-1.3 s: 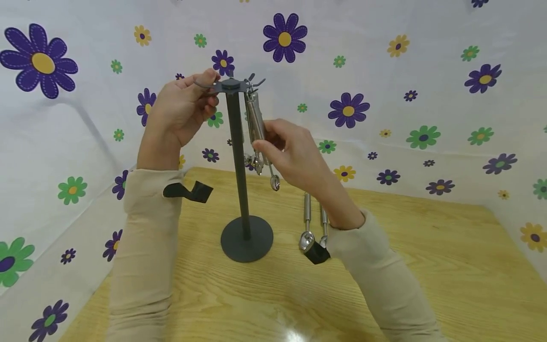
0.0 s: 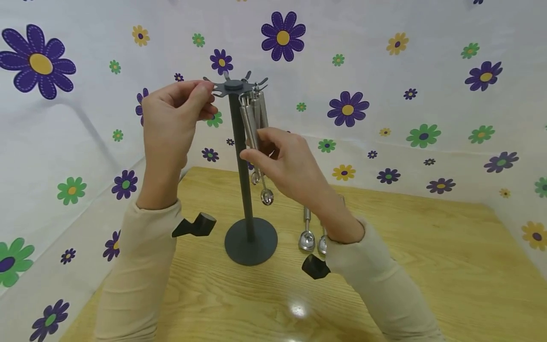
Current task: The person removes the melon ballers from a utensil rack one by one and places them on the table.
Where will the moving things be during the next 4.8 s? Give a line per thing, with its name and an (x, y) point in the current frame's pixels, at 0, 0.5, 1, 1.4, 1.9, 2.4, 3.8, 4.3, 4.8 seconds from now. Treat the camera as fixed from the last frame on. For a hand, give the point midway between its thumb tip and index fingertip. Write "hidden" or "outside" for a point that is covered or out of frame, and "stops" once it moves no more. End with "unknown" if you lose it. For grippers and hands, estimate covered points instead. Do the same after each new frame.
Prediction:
steel melon baller with small oval scoop: (255, 150) (270, 141) (316, 165) (342, 183) (356, 201) (373, 216) (370, 224) (367, 227) (366, 226)
right hand: (248, 154) (261, 142) (307, 165) (333, 182) (347, 198) (364, 208) (361, 216) stops

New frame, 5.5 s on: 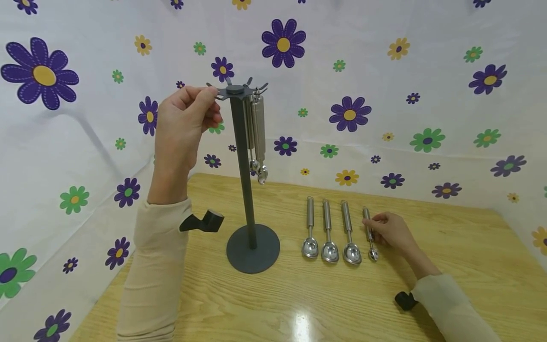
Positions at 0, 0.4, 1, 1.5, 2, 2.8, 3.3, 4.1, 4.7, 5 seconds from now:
steel melon baller with small oval scoop: (260, 139) (260, 139) (260, 139) (260, 139) (260, 139) (264, 143) (296, 147) (349, 195) (370, 217) (381, 221)
right hand: (366, 220) (361, 209) (319, 186) (285, 151) (264, 128) (260, 141) (293, 148) (343, 190) (365, 207) (375, 212)

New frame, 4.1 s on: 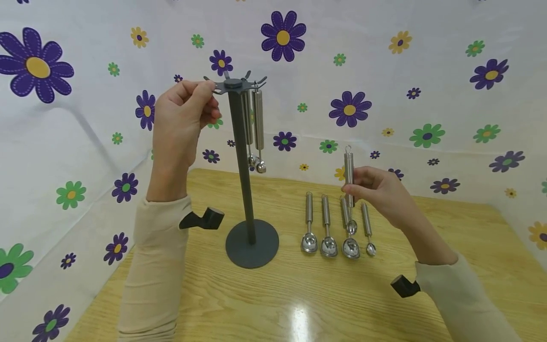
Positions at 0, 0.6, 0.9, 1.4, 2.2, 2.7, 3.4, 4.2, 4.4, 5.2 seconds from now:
steel melon baller with small oval scoop: (350, 190) (370, 212) (381, 216) (393, 221) (384, 227) (381, 227) (381, 233) stops
right hand: (343, 185) (364, 202) (374, 207) (386, 212) (380, 215) (377, 217) (377, 220) (353, 197) (327, 187) (274, 144)

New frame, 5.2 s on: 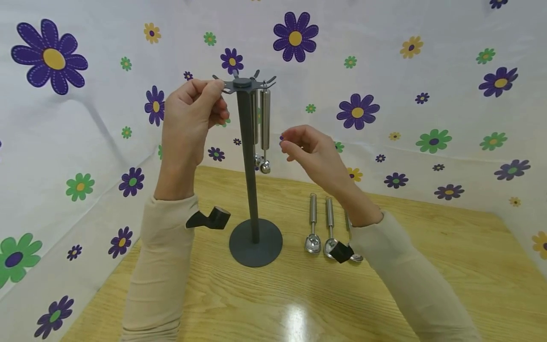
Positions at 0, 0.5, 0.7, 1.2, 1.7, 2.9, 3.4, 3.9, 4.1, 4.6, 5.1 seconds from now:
steel melon baller with round scoop: (266, 130) (265, 131) (264, 131) (270, 129) (295, 123) (358, 208) (376, 215) (396, 224) (404, 227) (408, 231) (402, 232)
right hand: (284, 143) (267, 130) (263, 128) (268, 132) (292, 130) (350, 204) (370, 209) (389, 216) (396, 220) (400, 223) (395, 225)

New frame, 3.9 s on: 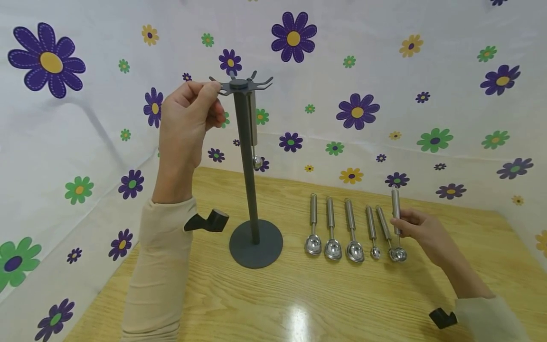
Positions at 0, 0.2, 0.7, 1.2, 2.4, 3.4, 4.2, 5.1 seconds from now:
steel melon baller with round scoop: (397, 224) (405, 228) (409, 231) (403, 233) (404, 237) hidden (404, 228) (404, 228)
right hand: (390, 217) (397, 221) (401, 224) (397, 225) (399, 230) (349, 193) (284, 148) (253, 125)

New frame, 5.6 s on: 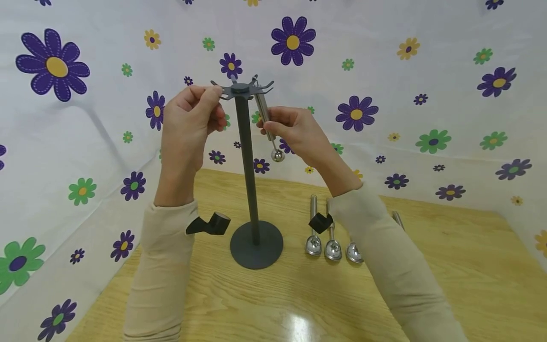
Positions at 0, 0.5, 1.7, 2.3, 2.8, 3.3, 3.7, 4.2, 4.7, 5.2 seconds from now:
steel melon baller with round scoop: (267, 120) (292, 123) (340, 201) (364, 216) (396, 227) (422, 232) (429, 238) (426, 241) stops
right hand: (264, 122) (289, 123) (335, 198) (357, 209) (385, 216) (412, 221) (418, 228) (417, 230) (417, 232) (414, 235)

